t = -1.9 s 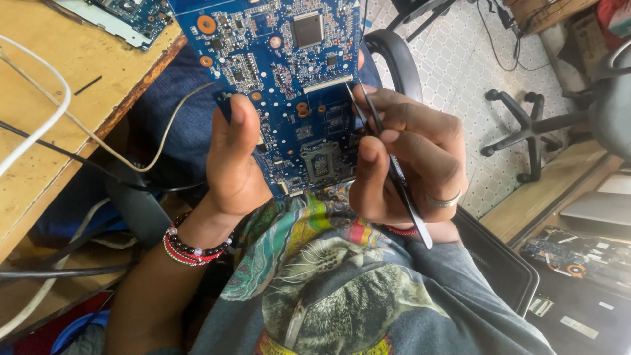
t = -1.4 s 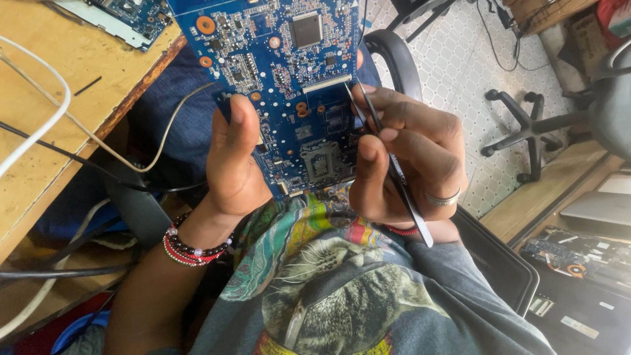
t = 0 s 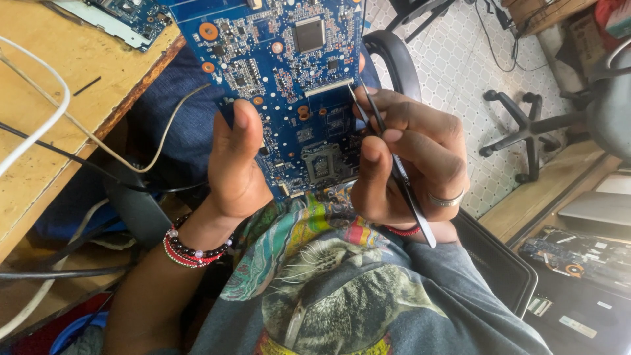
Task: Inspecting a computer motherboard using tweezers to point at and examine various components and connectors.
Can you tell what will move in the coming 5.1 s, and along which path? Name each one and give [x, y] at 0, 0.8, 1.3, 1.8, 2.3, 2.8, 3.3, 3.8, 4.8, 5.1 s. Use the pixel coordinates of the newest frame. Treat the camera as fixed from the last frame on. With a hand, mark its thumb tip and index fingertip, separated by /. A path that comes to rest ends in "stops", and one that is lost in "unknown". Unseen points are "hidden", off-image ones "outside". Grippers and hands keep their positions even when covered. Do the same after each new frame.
left hand: [244, 113]/[249, 83] [254, 123]/[246, 106] [249, 117]/[247, 99] [243, 107]/[254, 94] [243, 110]/[250, 92] [242, 108]/[252, 87] [243, 109]/[248, 86] [243, 107]/[252, 89] [245, 108]/[251, 103] [245, 108]/[251, 97]

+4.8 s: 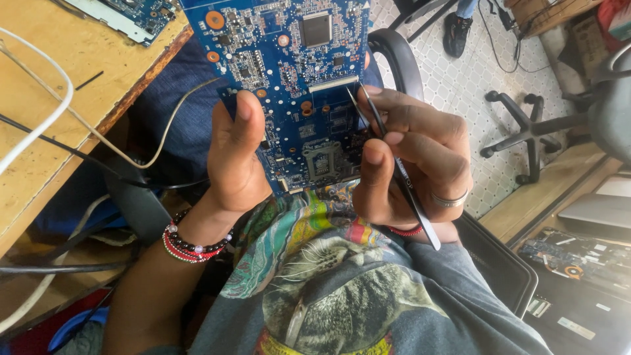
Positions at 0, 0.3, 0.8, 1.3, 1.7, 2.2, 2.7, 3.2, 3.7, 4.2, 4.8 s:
black metal tweezers: [396, 166] [394, 166] [391, 163] [393, 162] [392, 161] [388, 165] [381, 168] [379, 166] [373, 169] stops
left hand: [248, 106]/[253, 101] [248, 106]/[253, 95] [248, 104]/[257, 90] [250, 108]/[255, 98] [250, 104]/[257, 102] [255, 112]/[257, 121] [258, 117]/[260, 109] [257, 109]/[258, 101] stops
right hand: [381, 144]/[397, 147] [378, 146]/[396, 147] [373, 143]/[394, 144] [376, 143]/[394, 141] [375, 141]/[393, 141] [368, 149]/[392, 146] [363, 148]/[385, 145] [360, 144]/[384, 143] [351, 154]/[374, 150] [344, 152]/[372, 147] [342, 152]/[369, 144]

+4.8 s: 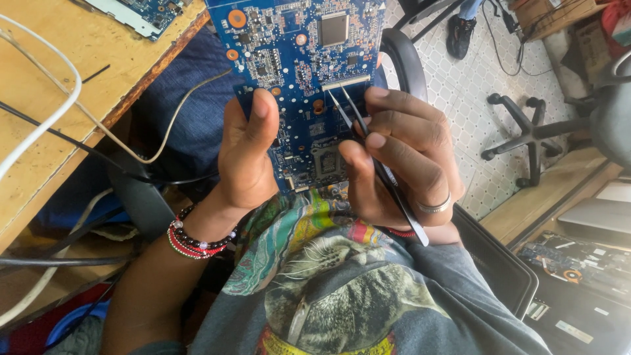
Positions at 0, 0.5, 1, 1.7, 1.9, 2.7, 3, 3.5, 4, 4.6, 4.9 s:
black metal tweezers: [379, 165] [361, 172] [358, 168] [371, 161] stops
left hand: [264, 106]/[266, 99] [264, 106]/[271, 109] [261, 99]/[268, 98] [263, 95]/[272, 103] [262, 95]/[272, 94] [261, 99]/[271, 90] [260, 97]/[271, 74] [261, 98]/[274, 86] [261, 96]/[272, 83] [261, 96]/[273, 77] [261, 97]/[267, 88]
right hand: [351, 149]/[379, 142] [329, 158]/[368, 152] [335, 149]/[368, 151] [349, 144]/[374, 145] [348, 142]/[375, 143] [352, 143]/[377, 144] [351, 142]/[376, 144] [352, 141]/[376, 143] [352, 140]/[377, 142] stops

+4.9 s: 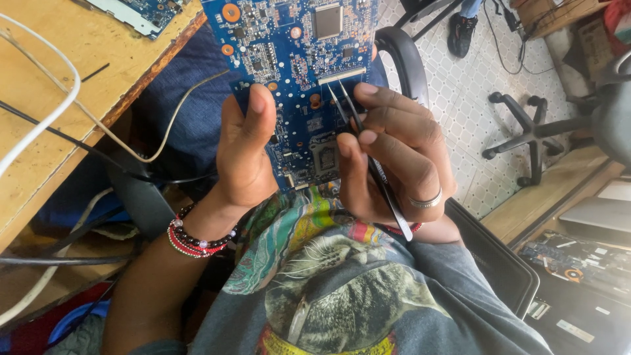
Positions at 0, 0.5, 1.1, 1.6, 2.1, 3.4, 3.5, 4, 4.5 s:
black metal tweezers: [372, 161] [373, 161] [375, 158] [374, 158] [376, 158] [381, 157] stops
right hand: [352, 139]/[374, 142] [356, 141]/[375, 142] [357, 139]/[377, 140] [355, 138]/[375, 140] [358, 137]/[378, 139] [363, 132]/[381, 135] stops

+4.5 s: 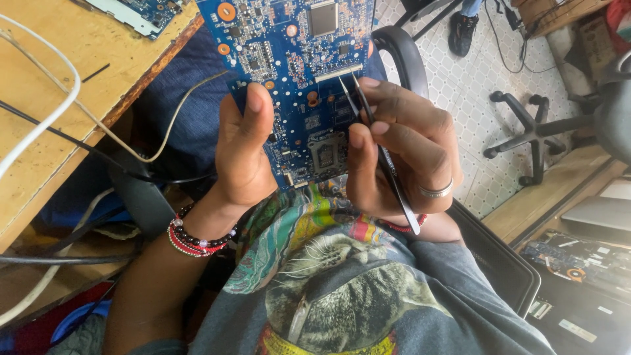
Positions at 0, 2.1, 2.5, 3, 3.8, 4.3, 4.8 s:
blue laptop motherboard: [312, 77] [336, 72] [339, 69] [336, 68] [311, 62] [317, 79] [315, 68]
left hand: [256, 100]/[262, 91] [272, 81]/[274, 118] [278, 80]/[289, 99] [275, 87]/[287, 90] [243, 88]/[253, 68] [251, 84]/[262, 64] [252, 68]/[281, 44]
right hand: [364, 129]/[383, 133] [495, 173]/[484, 194] [513, 154]/[506, 167] [537, 169]/[528, 180] [564, 219]/[554, 216] [548, 258]/[542, 247] [566, 237]/[565, 210]

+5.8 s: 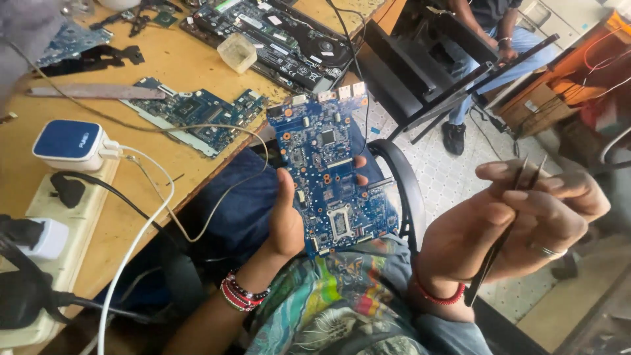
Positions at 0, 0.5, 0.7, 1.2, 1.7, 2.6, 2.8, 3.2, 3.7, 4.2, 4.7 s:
blue laptop motherboard: [332, 168] [322, 171] [321, 173] [319, 174] [322, 187] [330, 191] [330, 190] [339, 203] [314, 176] [318, 177] [311, 179]
black metal tweezers: [503, 229] [393, 216] [390, 221] [378, 207] [388, 183] [227, 179] [228, 181] [250, 156] [354, 156] [380, 157] [396, 223]
thin black connector latch strip: [175, 178] [175, 178] [175, 178] [175, 178] [175, 178] [175, 178] [175, 178] [202, 164] [305, 163] [332, 160] [325, 175]
left hand: [279, 169]/[357, 161] [270, 181]/[342, 160] [269, 187]/[331, 171] [258, 188]/[313, 175] [296, 164]/[339, 170] [309, 178]/[313, 167] [301, 175]/[306, 163] [291, 170]/[297, 161] [264, 163]/[309, 144] [265, 169]/[314, 151] [251, 176]/[338, 168]
right hand: [501, 216]/[514, 198] [358, 200]/[381, 196] [357, 202]/[368, 197] [345, 195]/[357, 187] [367, 173]/[376, 157] [193, 185]/[200, 181] [193, 183]/[199, 184] [227, 165]/[238, 157] [354, 157]/[357, 152] [383, 161]/[391, 156] [368, 214]/[379, 223]

